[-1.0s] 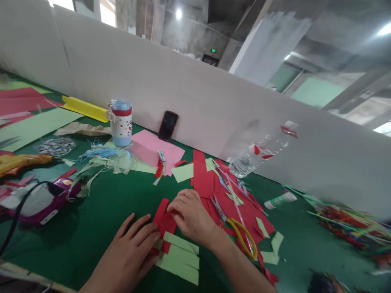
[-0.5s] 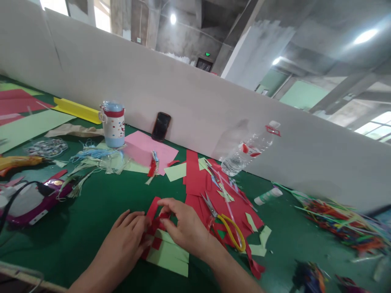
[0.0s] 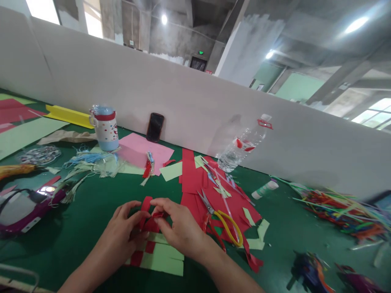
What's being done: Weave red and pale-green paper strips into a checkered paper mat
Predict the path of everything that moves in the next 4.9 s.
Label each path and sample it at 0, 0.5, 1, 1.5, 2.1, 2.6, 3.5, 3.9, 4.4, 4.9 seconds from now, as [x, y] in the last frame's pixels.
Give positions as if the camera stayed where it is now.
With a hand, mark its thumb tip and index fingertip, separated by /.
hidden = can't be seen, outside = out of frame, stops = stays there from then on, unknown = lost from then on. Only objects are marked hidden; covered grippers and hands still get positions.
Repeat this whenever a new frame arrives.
red and pale-green woven paper mat: [151, 243] [152, 235] [162, 203] [164, 202] [162, 208] [162, 207] [167, 218] stops
left hand: [141, 227]/[147, 216] [152, 223]/[148, 230] [162, 194]/[161, 198] [161, 199]/[159, 194] [160, 199]/[160, 202] [159, 195]/[156, 200] [166, 203]/[160, 208] [166, 204]/[161, 208] [168, 211]/[163, 213] [167, 210]/[162, 212]
right hand: [158, 218]/[148, 204] [162, 203]/[156, 188] [169, 195]/[167, 192] [165, 196]/[171, 202] [163, 197]/[170, 203] [177, 184]/[174, 182] [169, 223]/[174, 229] [172, 219]/[172, 223] [172, 206]/[172, 215] [174, 203]/[166, 209]

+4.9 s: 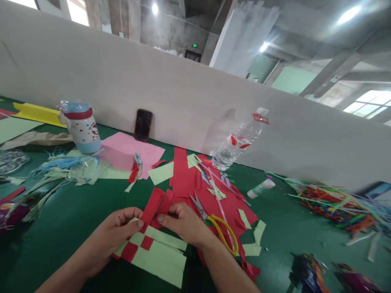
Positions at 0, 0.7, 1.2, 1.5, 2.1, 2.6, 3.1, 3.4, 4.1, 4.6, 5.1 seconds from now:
red and pale-green woven paper mat: [150, 237] [149, 237] [140, 255] [124, 268] [124, 269] [123, 270] [125, 266] [125, 267] [127, 264] stops
left hand: [149, 224]/[145, 224] [149, 223]/[144, 223] [138, 241]/[134, 228] [91, 283]/[85, 238] outside/[118, 280] outside/[119, 292] outside/[120, 284] outside/[122, 282] outside/[133, 292] outside/[139, 291] outside/[131, 291]
right hand: [155, 216]/[149, 221] [155, 212]/[161, 227] [138, 237]/[134, 237] [125, 251]/[134, 238] [150, 288]/[146, 286] [145, 267]/[142, 269] outside outside outside [152, 265]/[155, 249] [165, 285]/[162, 272]

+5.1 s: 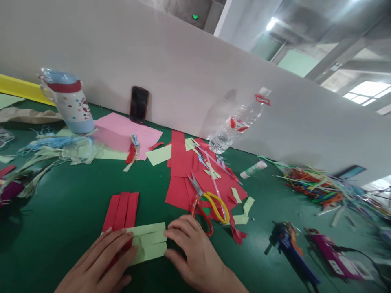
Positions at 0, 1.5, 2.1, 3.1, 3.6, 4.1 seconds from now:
left hand: [124, 269]/[135, 252] [142, 270]/[142, 247] [134, 254]/[145, 228] [133, 271]/[146, 226] [107, 275]/[119, 244] [150, 264]/[161, 245]
right hand: [167, 246]/[163, 237] [172, 224]/[168, 225] [144, 278]/[143, 238] [139, 272]/[137, 250] [141, 265]/[139, 236] [123, 203]/[121, 183]

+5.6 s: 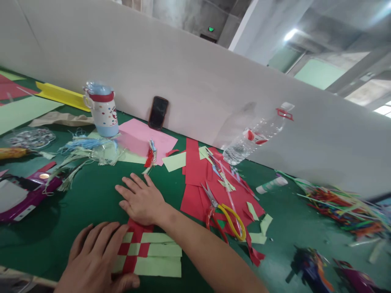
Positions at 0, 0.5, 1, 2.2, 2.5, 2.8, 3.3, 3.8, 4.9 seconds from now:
left hand: [137, 275]/[127, 233] [156, 281]/[161, 243] [152, 269]/[162, 245] [142, 290]/[158, 233] [144, 284]/[161, 236] [142, 291]/[160, 233] [132, 285]/[146, 220] [140, 276]/[155, 223] [125, 232]/[123, 215]
right hand: [120, 202]/[117, 186] [119, 202]/[117, 186] [119, 201]/[117, 186] outside/[148, 262] [163, 291]/[151, 266] [163, 291]/[151, 267] outside/[155, 253] [166, 276]/[157, 256] [226, 220]/[224, 205]

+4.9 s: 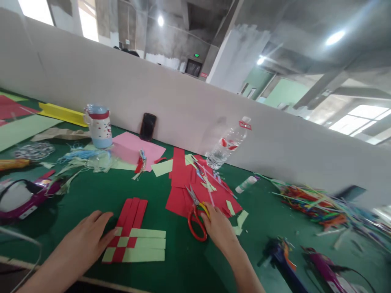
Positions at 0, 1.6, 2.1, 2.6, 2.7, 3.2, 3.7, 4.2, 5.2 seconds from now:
red and pale-green woven paper mat: [133, 236] [141, 229] [142, 219] [144, 212] [144, 211] [142, 208] [143, 209] [142, 211] [147, 213]
scissors with red and yellow handles: [198, 208] hidden [175, 231] [172, 223] [172, 222] [169, 216] [171, 215] [169, 216] [172, 221]
left hand: [115, 226]/[114, 214] [139, 224]/[131, 228] [143, 211]/[141, 214] [144, 204]/[147, 203] [144, 203]/[148, 202] [140, 201]/[144, 199] [140, 202]/[136, 203] [142, 204]/[144, 205] [149, 201]/[151, 206]

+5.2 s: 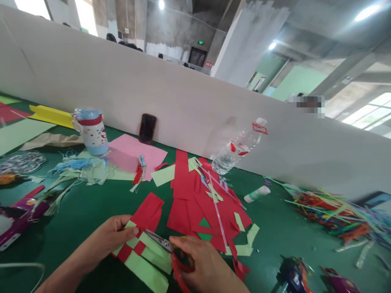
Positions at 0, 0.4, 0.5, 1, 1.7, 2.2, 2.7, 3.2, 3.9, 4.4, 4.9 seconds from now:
red and pale-green woven paper mat: [142, 243] [143, 243] [142, 243] [142, 245] [143, 247] [144, 247] [145, 246] [130, 219] [131, 202] [135, 198] [158, 206]
scissors with red and yellow handles: [172, 249] [172, 251] [171, 249] [172, 248] [173, 249] [173, 250] [174, 246] [189, 216] [195, 221] stops
long red paper strip offcut: hidden hidden hidden hidden hidden hidden hidden [131, 227] [147, 213] [160, 247] [160, 247]
left hand: [144, 232]/[148, 232] [144, 230]/[147, 231] [145, 230]/[147, 231] [143, 234]/[148, 232] [144, 234]/[148, 234] [147, 236]/[148, 237] [148, 235]/[146, 237] [127, 209]/[111, 219] [127, 201]/[124, 193] [129, 198]/[125, 190] [152, 207]/[146, 196]
right hand: [178, 271]/[167, 239] [178, 271]/[167, 241] [179, 271]/[167, 241] [179, 266]/[168, 239] [180, 265]/[167, 240] [181, 265]/[168, 239] [180, 260]/[170, 235] [193, 228]/[189, 210] [180, 195]/[172, 189] [160, 212]/[170, 192] [163, 209]/[163, 196]

